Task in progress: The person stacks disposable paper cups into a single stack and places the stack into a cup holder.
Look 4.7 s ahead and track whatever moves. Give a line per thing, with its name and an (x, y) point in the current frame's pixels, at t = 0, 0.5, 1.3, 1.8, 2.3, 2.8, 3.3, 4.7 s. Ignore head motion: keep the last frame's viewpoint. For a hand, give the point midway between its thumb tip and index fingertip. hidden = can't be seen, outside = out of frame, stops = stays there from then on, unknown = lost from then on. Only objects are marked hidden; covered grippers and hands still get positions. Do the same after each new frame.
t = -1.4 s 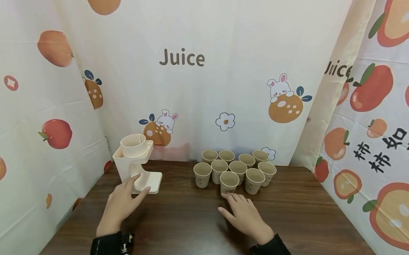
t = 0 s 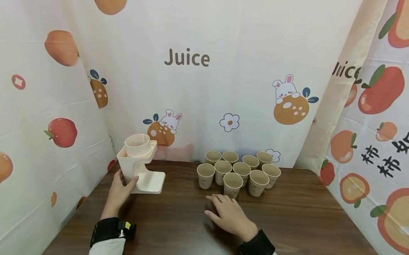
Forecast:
white plastic cup holder: (139, 164) (138, 163) (140, 164) (143, 168) (147, 170) (152, 174) (156, 176) (156, 177)
left hand: (126, 172) (126, 172) (128, 175) (132, 178) (136, 182) (141, 185) (146, 188) (157, 205)
right hand: (206, 206) (207, 207) (211, 208) (217, 208) (225, 208) (233, 208) (241, 204) (242, 191)

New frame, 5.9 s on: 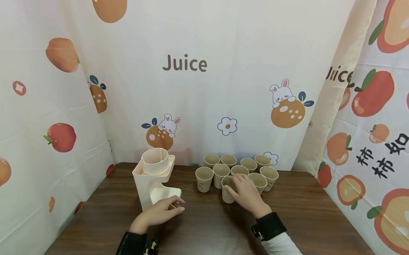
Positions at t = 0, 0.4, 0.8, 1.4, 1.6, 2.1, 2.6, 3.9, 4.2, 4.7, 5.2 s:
brown paper cup: (229, 190) (229, 189) (229, 191) (229, 196) (228, 198) (225, 203) (220, 207) (215, 212) stops
left hand: (183, 208) (190, 209) (194, 207) (200, 204) (201, 204) (210, 205) (216, 207) (220, 212) stops
right hand: (227, 183) (225, 183) (225, 184) (224, 189) (223, 190) (220, 196) (215, 201) (208, 207) (213, 203) (235, 188) (250, 181)

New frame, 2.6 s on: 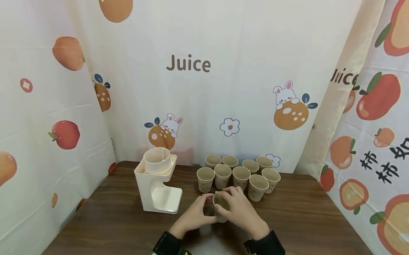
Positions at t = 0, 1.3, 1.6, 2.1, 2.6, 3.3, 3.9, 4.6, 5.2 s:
brown paper cup: (221, 208) (216, 213) stops
brown paper cup: (258, 188) (258, 188) (258, 188) (258, 188) (258, 188) (256, 187) (255, 191) (251, 196) (248, 199)
left hand: (216, 208) (221, 212) stops
right hand: (216, 202) (208, 208) (213, 204) (236, 189) (251, 183) (252, 180) (253, 181) (248, 187) (242, 191)

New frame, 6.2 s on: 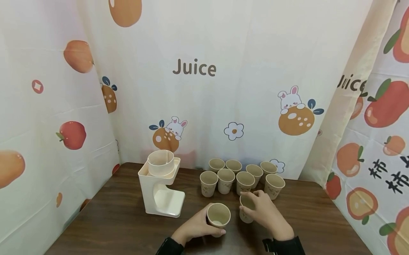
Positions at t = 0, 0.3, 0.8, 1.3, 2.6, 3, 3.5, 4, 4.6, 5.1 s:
brown paper cup: (247, 208) (245, 205) (240, 197) (237, 195) (220, 211) (218, 216) stops
right hand: (241, 202) (239, 199) (237, 192) (234, 193) (212, 211) (211, 216) (211, 217) (211, 218) (215, 210) (217, 198)

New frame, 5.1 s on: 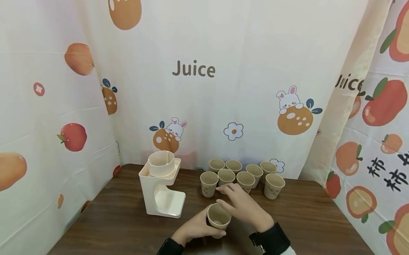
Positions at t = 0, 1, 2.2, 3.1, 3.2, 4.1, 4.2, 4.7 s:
brown paper cup: (209, 184) (209, 184) (207, 186) (206, 192) (207, 192) (212, 190) (214, 190) (219, 189)
right hand: (217, 198) (206, 182) (199, 183) (198, 191) (199, 192) (206, 188) (207, 187) (213, 186)

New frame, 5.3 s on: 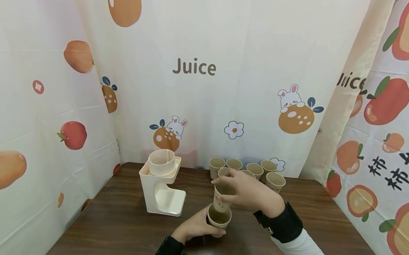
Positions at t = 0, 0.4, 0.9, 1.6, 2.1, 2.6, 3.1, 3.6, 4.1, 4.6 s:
brown paper cup: (223, 196) (222, 204) (221, 209) (218, 214) stops
right hand: (216, 192) (214, 201) (213, 210) (211, 218) (211, 220) (211, 221) (219, 205) (233, 192) (240, 183) (241, 179)

